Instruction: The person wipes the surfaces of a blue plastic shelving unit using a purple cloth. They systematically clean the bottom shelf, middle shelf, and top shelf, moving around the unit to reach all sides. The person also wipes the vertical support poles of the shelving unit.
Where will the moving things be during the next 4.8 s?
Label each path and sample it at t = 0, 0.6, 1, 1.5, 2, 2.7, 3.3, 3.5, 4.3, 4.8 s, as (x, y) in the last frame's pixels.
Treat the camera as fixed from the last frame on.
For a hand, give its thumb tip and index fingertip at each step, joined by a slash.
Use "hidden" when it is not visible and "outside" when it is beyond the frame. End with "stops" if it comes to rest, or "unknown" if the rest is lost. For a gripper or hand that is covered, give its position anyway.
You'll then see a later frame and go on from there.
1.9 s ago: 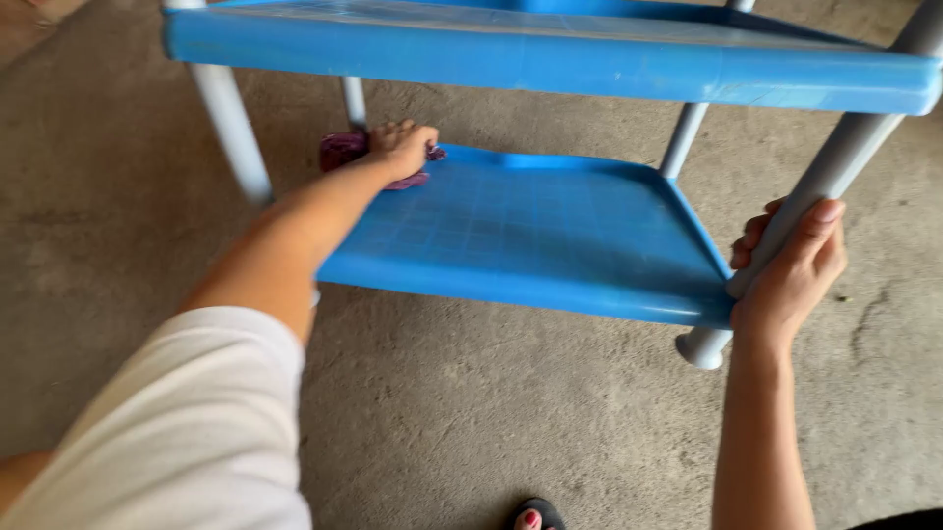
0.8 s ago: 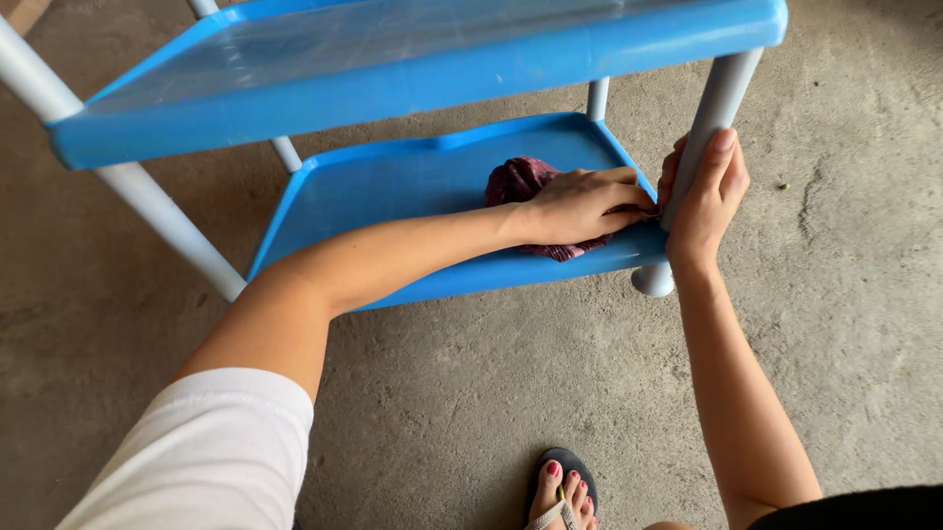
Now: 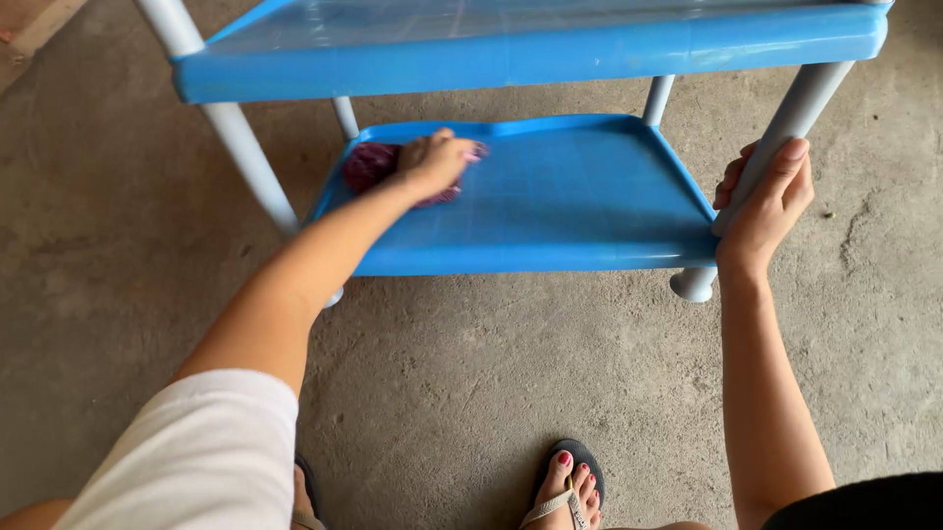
purple cloth: (392, 169) (502, 157) (496, 166) (498, 171) (498, 171) (588, 131) (615, 170) (402, 215) (363, 251) (526, 236)
left hand: (477, 156)/(482, 152) (588, 152)/(600, 152) (567, 161)/(559, 135) (430, 198)/(417, 159) (292, 163)/(264, 146) (289, 166)/(279, 166) (294, 165)/(283, 163) (281, 158)/(266, 157) (295, 160)/(291, 148) (277, 158)/(271, 155)
right hand: (807, 149)/(748, 165) (801, 157)/(742, 173) (796, 154)/(741, 169) (799, 166)/(751, 183) (632, 158)/(637, 143) (515, 137)/(532, 126) (552, 168)/(566, 151) (368, 243)/(370, 220) (347, 299)/(299, 289) (484, 267)/(490, 222)

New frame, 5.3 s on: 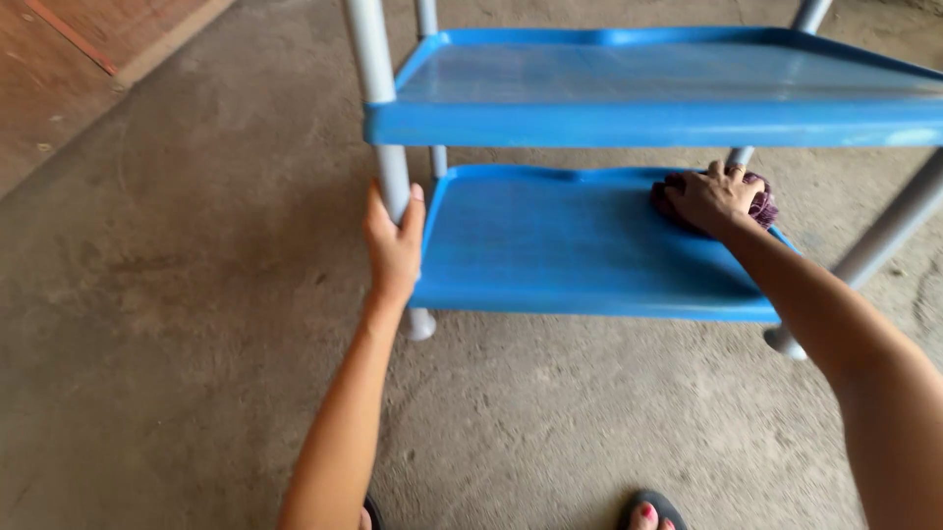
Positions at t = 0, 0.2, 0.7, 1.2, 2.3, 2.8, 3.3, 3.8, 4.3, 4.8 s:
purple cloth: (719, 202) (601, 187) (523, 153) (480, 210) (516, 156) (702, 183) (534, 240) (712, 255) (721, 256) (694, 241)
left hand: (417, 189)/(407, 181) (416, 182)/(410, 185) (416, 174)/(409, 180) (416, 172)/(405, 171) (421, 173)/(413, 177) (422, 165)/(416, 164) (419, 164)/(406, 153) (432, 172)/(401, 149) (425, 150)/(406, 151) (457, 127)/(391, 78)
right hand: (660, 187)/(673, 175) (548, 177)/(565, 166) (482, 161)/(485, 138) (440, 203)/(443, 180) (482, 146)/(491, 124) (653, 177)/(662, 164) (506, 237)/(506, 211) (684, 306)/(690, 244) (678, 295)/(692, 249) (651, 273)/(662, 221)

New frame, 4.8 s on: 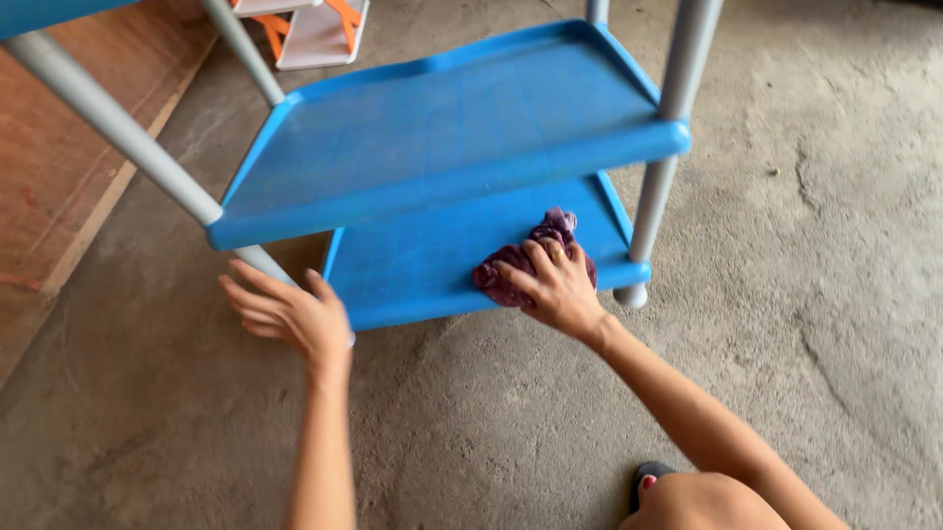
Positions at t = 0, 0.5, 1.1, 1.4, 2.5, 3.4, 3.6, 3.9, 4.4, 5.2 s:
purple cloth: (530, 265) (577, 249) (548, 288) (539, 334) (388, 145) (483, 143) (413, 191) (350, 219) (305, 195) (390, 173)
left hand: (310, 269)/(233, 267) (438, 231)/(485, 196) (448, 268)/(489, 229) (405, 281)/(398, 248) (201, 256)/(233, 252) (236, 248)/(226, 223) (246, 245)/(237, 224) (222, 237)/(250, 217) (181, 217)/(259, 221) (225, 231)/(254, 208)
right hand: (519, 300)/(497, 264) (529, 252)/(541, 214) (527, 310)/(533, 273) (521, 318)/(523, 278) (318, 136)/(335, 126) (445, 147)/(448, 127) (372, 195)/(373, 176) (334, 254)/(313, 225) (271, 228)/(263, 200) (356, 204)/(351, 184)

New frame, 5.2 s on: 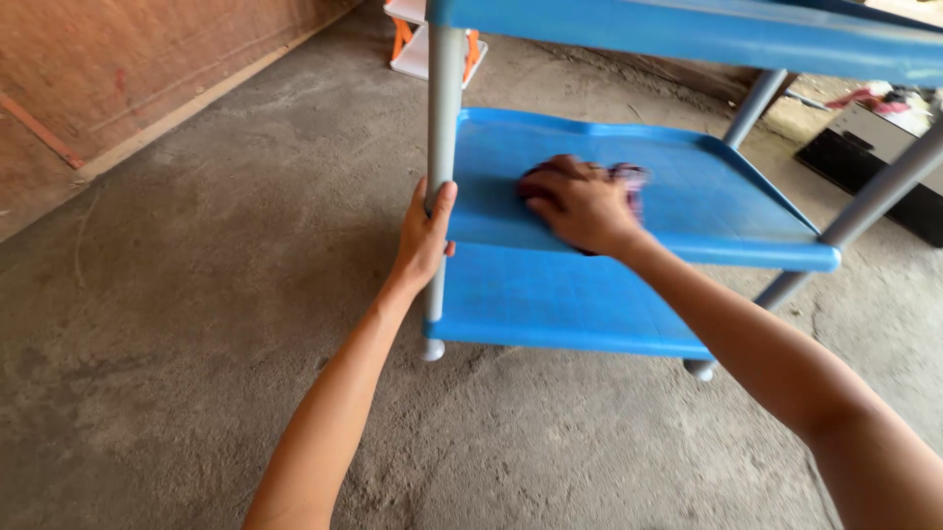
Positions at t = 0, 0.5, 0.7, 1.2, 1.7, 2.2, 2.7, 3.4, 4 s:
purple cloth: (582, 191) (494, 190) (506, 168) (529, 129) (684, 160) (539, 125) (514, 129) (527, 140) (510, 134)
left hand: (451, 185)/(447, 176) (449, 195)/(435, 177) (449, 197)/(424, 171) (455, 185)/(445, 168) (468, 160)/(430, 112) (451, 161)/(419, 121) (448, 161)/(415, 120) (448, 141)/(414, 99) (455, 142)/(423, 97)
right hand: (538, 207)/(532, 188) (466, 200)/(462, 185) (462, 171)/(468, 160) (490, 119)/(502, 110) (624, 143)/(634, 133) (501, 118)/(509, 103) (468, 121)/(475, 116) (479, 136)/(487, 133) (467, 125)/(468, 121)

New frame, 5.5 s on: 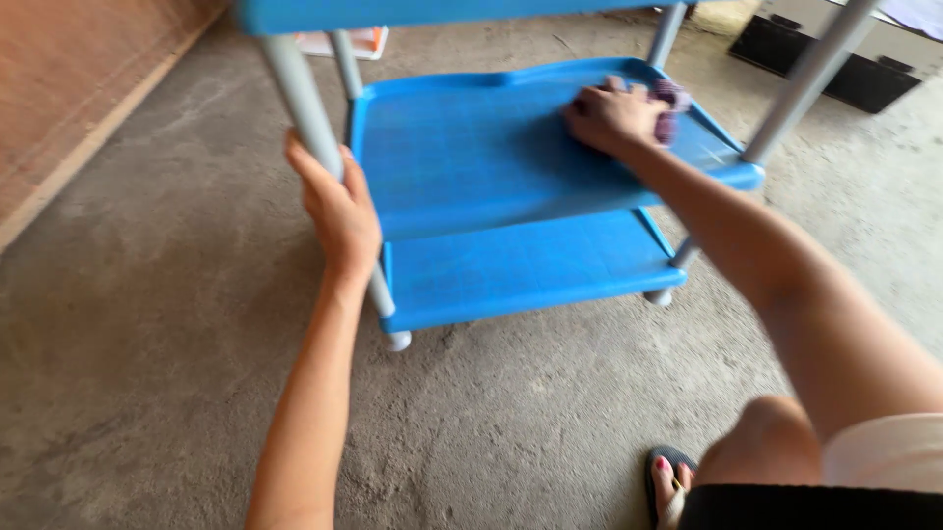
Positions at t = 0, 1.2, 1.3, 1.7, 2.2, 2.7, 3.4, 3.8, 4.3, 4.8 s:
purple cloth: (637, 115) (654, 174) (689, 166) (716, 156) (726, 175) (705, 72) (683, 101) (713, 95) (692, 76) (595, 124)
left hand: (348, 152)/(301, 121) (349, 185)/(303, 169) (365, 177)/(305, 158) (674, 178)/(678, 129) (715, 207)/(721, 173) (695, 80)/(691, 57) (677, 113)/(682, 94) (703, 109)/(694, 107) (675, 95)/(683, 77) (640, 66)/(639, 54)
right hand: (569, 110)/(580, 106) (609, 174)/(605, 158) (635, 155)/(636, 130) (730, 242)/(718, 238) (696, 230)/(653, 233) (706, 209)/(665, 251) (713, 146)/(680, 143) (704, 146)/(673, 147) (722, 143)/(687, 142) (714, 146)/(683, 148)

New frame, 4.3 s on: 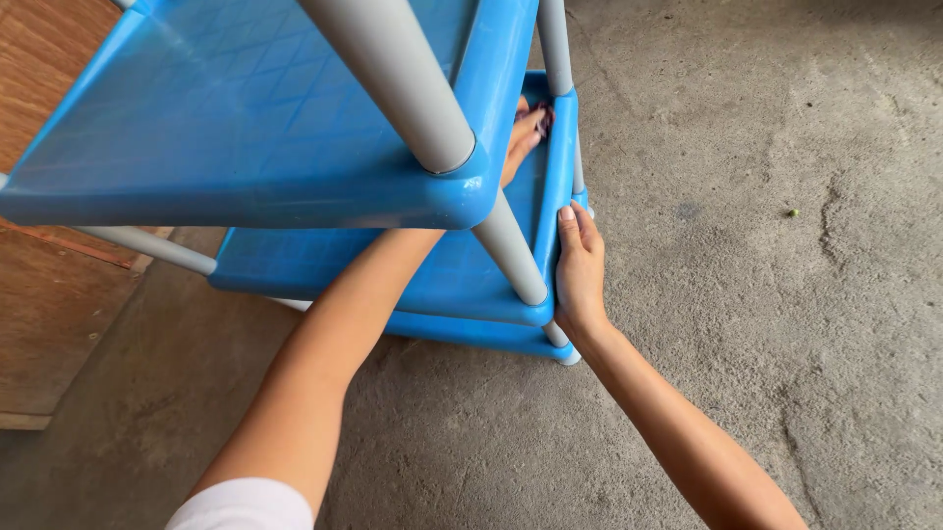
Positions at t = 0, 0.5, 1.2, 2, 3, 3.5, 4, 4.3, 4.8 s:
purple cloth: (541, 124) (464, 179) (492, 158) (530, 127) (521, 154) (443, 229) (456, 261) (341, 257) (452, 254)
left hand: (528, 146)/(540, 121) (512, 103)/(516, 85) (418, 107)/(417, 96) (528, 144)/(536, 121) (554, 183)/(559, 182) (483, 298)/(501, 270) (492, 244)/(471, 185) (370, 223)/(368, 198) (509, 204)/(504, 178)
right hand: (569, 209)/(553, 198) (571, 208)/(548, 205) (562, 207)/(541, 207) (563, 204)/(542, 199) (559, 213)/(546, 206) (561, 210)/(551, 201) (554, 206)/(532, 201) (563, 207)/(537, 214) (572, 206)/(544, 216)

